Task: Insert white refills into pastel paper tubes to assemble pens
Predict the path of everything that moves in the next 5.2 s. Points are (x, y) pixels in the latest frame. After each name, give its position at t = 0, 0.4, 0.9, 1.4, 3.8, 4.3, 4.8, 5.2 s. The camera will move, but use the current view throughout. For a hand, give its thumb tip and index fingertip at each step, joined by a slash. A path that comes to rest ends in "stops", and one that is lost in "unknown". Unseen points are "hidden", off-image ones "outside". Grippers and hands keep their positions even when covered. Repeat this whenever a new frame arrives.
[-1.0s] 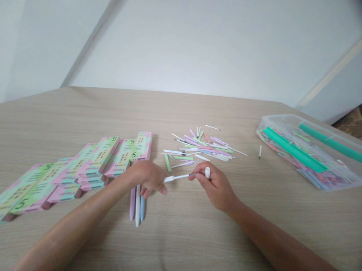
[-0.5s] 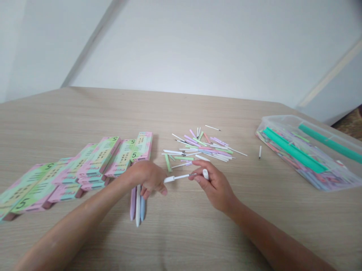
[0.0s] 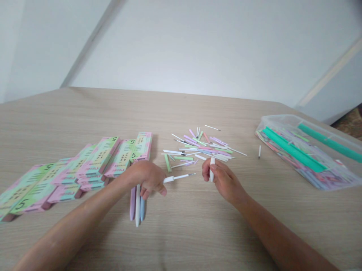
white pen upper barrel: (169, 179) (168, 179) (168, 179) (168, 180) hidden hidden (174, 186) (174, 185)
white tapered pen barrel: (212, 169) (212, 164) (207, 167) (209, 173) (185, 184) (187, 180) (189, 182) (194, 182)
thin white pen refill: (181, 177) (180, 176) (180, 177) (181, 177) (175, 184) (178, 184) (180, 184) (182, 184)
left hand: (165, 195)/(146, 197) (165, 194)/(146, 198) (161, 195)/(156, 200) (164, 195)/(157, 198) unknown
right hand: (213, 165)/(207, 175) (216, 162)/(208, 164) (208, 172)/(206, 168) (207, 176)/(204, 175) (188, 187)/(185, 186) (191, 183)/(186, 181) (191, 185)/(189, 184) (196, 186)/(191, 183)

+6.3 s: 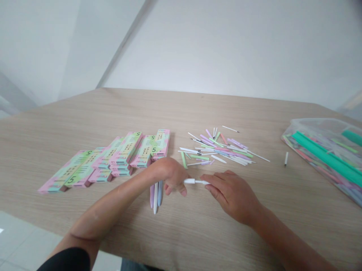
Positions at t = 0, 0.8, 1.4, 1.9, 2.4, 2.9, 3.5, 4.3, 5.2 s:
white tapered pen barrel: (206, 183) (207, 185) (201, 182) (198, 186) (200, 186) (203, 186) hidden hidden (224, 183)
right hand: (208, 186)/(203, 183) (207, 188)/(205, 185) (204, 184)/(202, 186) (202, 189)/(199, 191) (203, 190)/(199, 191) (202, 188)/(199, 188) (205, 188)/(204, 188) (199, 193)/(201, 177) (217, 186)/(216, 184)

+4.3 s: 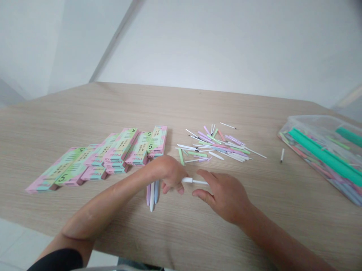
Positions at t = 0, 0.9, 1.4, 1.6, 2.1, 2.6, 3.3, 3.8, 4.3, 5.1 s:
white tapered pen barrel: hidden (222, 180) (216, 181) (216, 177) hidden hidden (215, 184) hidden hidden (214, 184)
left hand: (176, 194)/(182, 189) (170, 193)/(179, 184) (173, 193)/(179, 185) (173, 193)/(179, 185) (175, 192)/(181, 184) (176, 191)/(183, 181) (178, 193)/(182, 183) (178, 192)/(182, 182) (180, 192)/(181, 184) (180, 196)/(181, 187)
right hand: (196, 191)/(198, 174) (215, 184)/(214, 181) (208, 182)/(207, 184) (208, 177)/(204, 179) (205, 182)/(202, 185) (206, 180)/(204, 184) (206, 182)/(207, 188) (205, 185)/(203, 187) stops

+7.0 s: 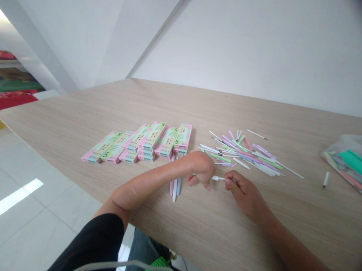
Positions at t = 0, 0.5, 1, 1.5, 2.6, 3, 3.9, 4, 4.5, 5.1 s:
white pen upper barrel: (215, 178) (215, 178) (214, 176) (213, 175) (212, 171) (206, 169) (200, 172) (200, 171) (201, 171) (212, 177)
thin white pen refill: (222, 179) (224, 179) (223, 181) (223, 177) (231, 174) (232, 171) (241, 167) (239, 167) (251, 173) (251, 173)
right hand: (227, 180)/(227, 186) (229, 181)/(230, 187) (229, 185)/(227, 187) (231, 181)/(229, 185) (233, 180)/(232, 184) (241, 175)/(240, 181) (253, 171)/(249, 167) (256, 172)/(250, 166) (245, 172)/(242, 173) (217, 177)/(219, 175)

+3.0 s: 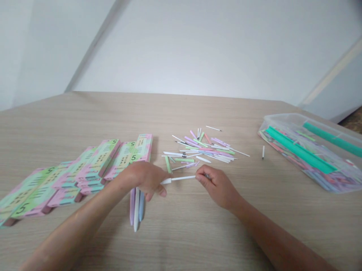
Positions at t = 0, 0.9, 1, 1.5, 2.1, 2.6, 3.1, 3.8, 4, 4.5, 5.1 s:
white pen upper barrel: (166, 181) (164, 185) (163, 185) (164, 184) (174, 188) (178, 174) (183, 167) (179, 180) (177, 182) (177, 182) (188, 164)
thin white pen refill: (184, 178) (201, 166) (200, 166) (207, 170) stops
left hand: (161, 195)/(171, 184) (159, 200)/(168, 188) (159, 199)/(168, 187) (157, 199)/(170, 183) (171, 199)/(169, 198) (166, 183)/(175, 169) (168, 182)/(172, 171) (172, 192)/(175, 183) (169, 192)/(180, 178) (168, 193)/(180, 178) (169, 188)/(176, 171)
right hand: (198, 176)/(199, 182) (213, 166)/(210, 162) (216, 165)/(211, 161) (205, 170)/(204, 171) (177, 187)/(179, 183) (191, 173)/(189, 172) (193, 173)/(189, 171) (189, 181)/(180, 177) (189, 180)/(181, 181) (183, 184)/(181, 182) (196, 166)/(192, 173)

